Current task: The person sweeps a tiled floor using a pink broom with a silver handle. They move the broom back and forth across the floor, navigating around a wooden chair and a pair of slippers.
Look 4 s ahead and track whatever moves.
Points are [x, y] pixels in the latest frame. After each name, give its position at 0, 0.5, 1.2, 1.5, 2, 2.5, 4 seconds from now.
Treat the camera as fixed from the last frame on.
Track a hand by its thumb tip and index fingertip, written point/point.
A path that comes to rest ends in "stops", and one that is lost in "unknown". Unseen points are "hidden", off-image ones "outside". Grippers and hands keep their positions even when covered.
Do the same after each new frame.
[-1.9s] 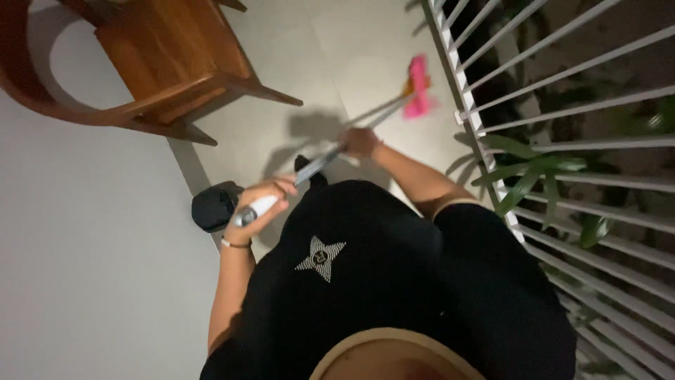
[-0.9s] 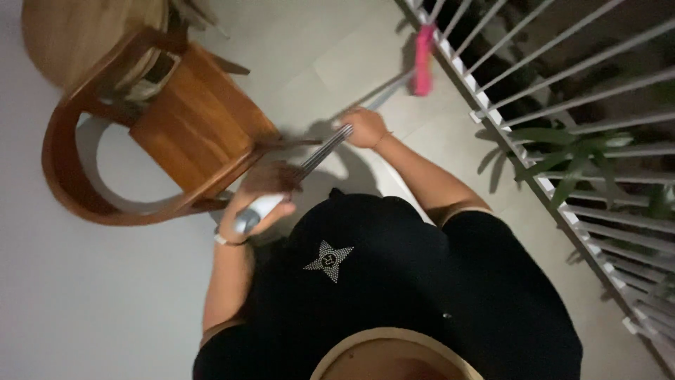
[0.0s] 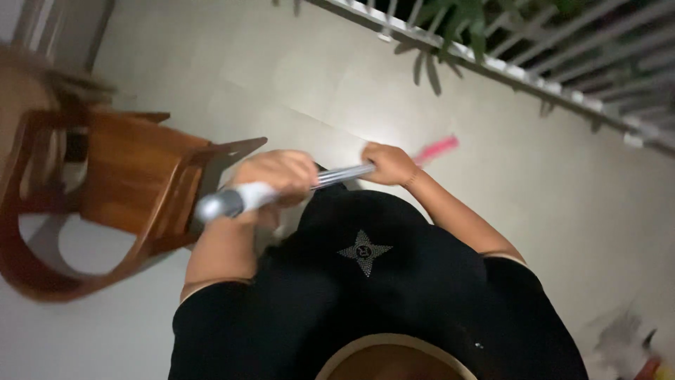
pink broom with silver handle: [356, 171] [398, 178] [384, 121] [432, 139] [456, 168] [668, 110] [673, 202]
left hand: [279, 237]/[276, 213] [378, 206]/[367, 193] [332, 69]/[321, 60] [402, 232]/[392, 209] [492, 86]/[475, 84] outside outside
right hand: [363, 176]/[368, 166] [394, 185]/[391, 174] [379, 146]/[375, 142] [411, 123]/[424, 129] [430, 190]/[435, 181] [595, 98]/[591, 113] [588, 212]/[588, 214]

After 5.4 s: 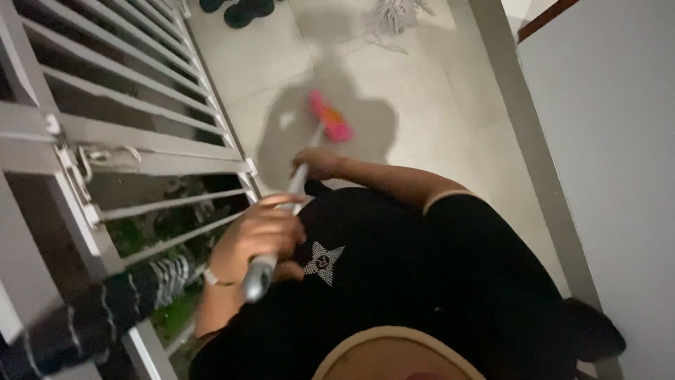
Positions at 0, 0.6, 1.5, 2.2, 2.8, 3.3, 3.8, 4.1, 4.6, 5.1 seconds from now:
pink broom with silver handle: [302, 174] [309, 113] [265, 1] [208, 16] [269, 80] [295, 93] [287, 38] [268, 24] [400, 22] [448, 40]
left hand: [310, 273]/[290, 257] [249, 173]/[242, 165] [232, 36]/[212, 27] outside/[209, 1] [297, 42]/[326, 79] [343, 63]/[351, 75] outside outside outside outside
right hand: [301, 177]/[301, 172] [323, 117]/[331, 115] [284, 30]/[289, 23] [235, 74]/[242, 66] [291, 126]/[292, 105] [302, 110]/[302, 111] [299, 64]/[300, 72] [273, 45]/[272, 43] [384, 61]/[388, 68] [418, 70]/[416, 74]

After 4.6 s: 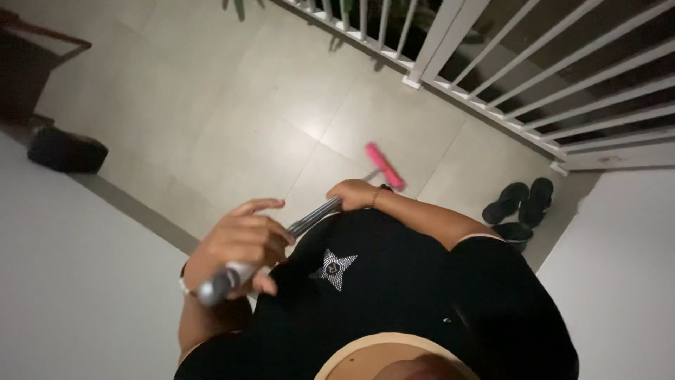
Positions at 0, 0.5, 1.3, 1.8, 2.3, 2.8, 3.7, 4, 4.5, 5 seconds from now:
pink broom with silver handle: [329, 206] [294, 234] [292, 199] [259, 241] [296, 168] [261, 224] [218, 238] [230, 200] [152, 266] [185, 192]
left hand: [283, 292]/[272, 272] [235, 314]/[239, 319] [250, 265]/[261, 271] [317, 334]/[289, 342] [274, 239]/[283, 245] [293, 280]/[275, 286] [198, 316]/[191, 317] [165, 278]/[183, 279] [111, 361]/[108, 353] [112, 278]/[131, 275]
right hand: [341, 205]/[334, 204] [313, 220]/[312, 218] [310, 192]/[311, 190] [280, 243]/[272, 243] [309, 165]/[310, 163] [276, 232]/[280, 224] [250, 236]/[245, 234] [257, 192]/[260, 189] [195, 258]/[196, 256] [222, 184]/[222, 181]

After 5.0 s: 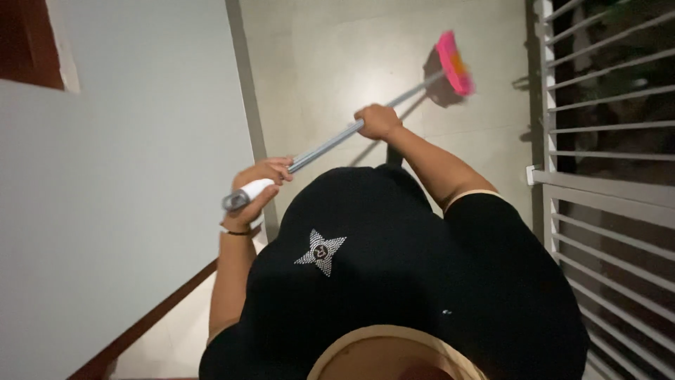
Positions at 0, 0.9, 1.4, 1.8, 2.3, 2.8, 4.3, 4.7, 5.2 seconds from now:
pink broom with silver handle: [352, 129] [404, 41] [380, 35] outside outside outside outside outside outside
left hand: [280, 185]/[284, 187] [355, 63]/[354, 74] [395, 41]/[376, 56] outside/[348, 7] outside outside outside outside outside
right hand: [359, 129]/[359, 125] [402, 64]/[400, 62] [367, 65]/[362, 61] [372, 14]/[384, 16] [315, 22]/[319, 23] outside outside outside outside

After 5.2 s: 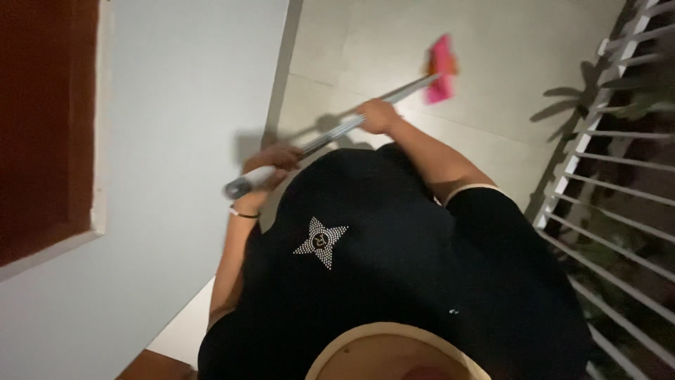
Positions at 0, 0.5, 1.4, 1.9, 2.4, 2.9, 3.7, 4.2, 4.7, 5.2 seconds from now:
pink broom with silver handle: [351, 123] [294, 100] outside [439, 39] [294, 105] [349, 106] [485, 167] [480, 201] [416, 237] [375, 268]
left hand: [298, 171]/[296, 166] [282, 241]/[262, 210] [421, 4]/[390, 5] [373, 45]/[369, 56] [226, 187]/[232, 154] [230, 166]/[254, 153] [429, 207]/[427, 201] [450, 232]/[445, 228] [398, 359]/[388, 321] [317, 374]/[318, 348]
right hand: [354, 122]/[353, 118] [286, 108]/[295, 105] [372, 2]/[377, 7] [426, 54]/[428, 56] [298, 109]/[298, 112] [354, 105]/[354, 104] [466, 153]/[465, 156] [458, 188]/[458, 188] [394, 210]/[392, 206] [375, 237]/[377, 233]

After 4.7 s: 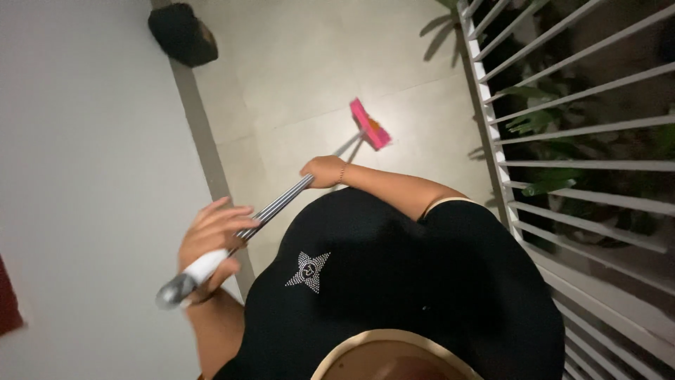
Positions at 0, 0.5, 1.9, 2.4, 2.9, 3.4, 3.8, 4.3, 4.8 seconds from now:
pink broom with silver handle: [303, 184] [299, 236] [295, 266] [262, 290] [304, 257] [252, 268] [334, 170] [262, 167] [297, 128]
left hand: [246, 268]/[252, 249] [239, 346]/[247, 327] [237, 358]/[247, 342] outside [226, 344]/[237, 338] outside [264, 229]/[274, 230] [276, 269]/[257, 247] [235, 195]/[243, 190]
right hand: [309, 185]/[309, 183] [313, 219]/[316, 215] [307, 249]/[311, 247] [280, 258]/[284, 254] [313, 240]/[318, 237] [266, 244]/[268, 242] [342, 168]/[346, 166] [265, 177]/[280, 169] [309, 132]/[318, 130]

